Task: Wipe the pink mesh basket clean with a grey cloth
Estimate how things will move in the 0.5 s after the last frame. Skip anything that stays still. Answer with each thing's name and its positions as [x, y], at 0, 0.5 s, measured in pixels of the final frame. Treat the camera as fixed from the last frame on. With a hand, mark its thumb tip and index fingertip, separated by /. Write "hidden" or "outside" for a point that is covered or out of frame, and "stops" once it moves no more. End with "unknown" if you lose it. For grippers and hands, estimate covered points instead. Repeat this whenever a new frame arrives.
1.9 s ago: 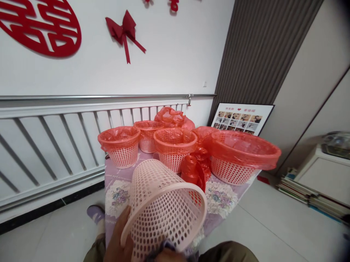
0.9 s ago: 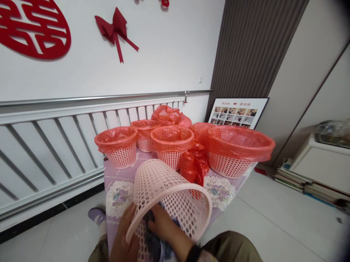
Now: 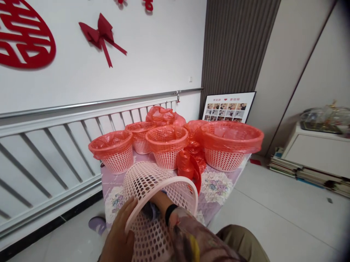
grey cloth: [161, 237] [159, 221]

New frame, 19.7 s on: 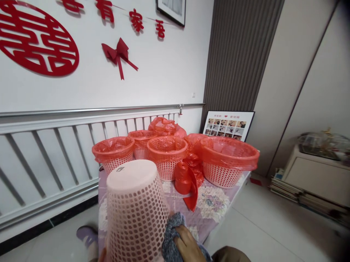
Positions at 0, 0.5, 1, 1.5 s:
pink mesh basket: hidden [138, 212] [140, 204] [142, 198]
grey cloth: [175, 237] [197, 209] [133, 181] [137, 161]
right hand: [180, 256]/[168, 241] [196, 199]/[205, 188] [131, 201]/[127, 181] [137, 161]/[137, 158]

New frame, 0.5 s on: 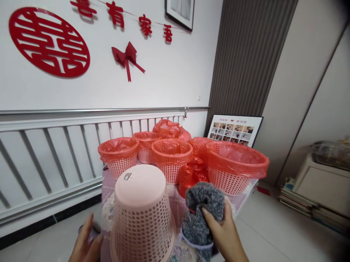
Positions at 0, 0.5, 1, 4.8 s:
pink mesh basket: [142, 215] [144, 207] [147, 200] [146, 206]
grey cloth: [202, 216] [139, 183] [143, 163] [170, 188]
right hand: [203, 206]/[212, 195] [137, 203]/[133, 182] [142, 163]/[142, 160] [172, 182]/[165, 177]

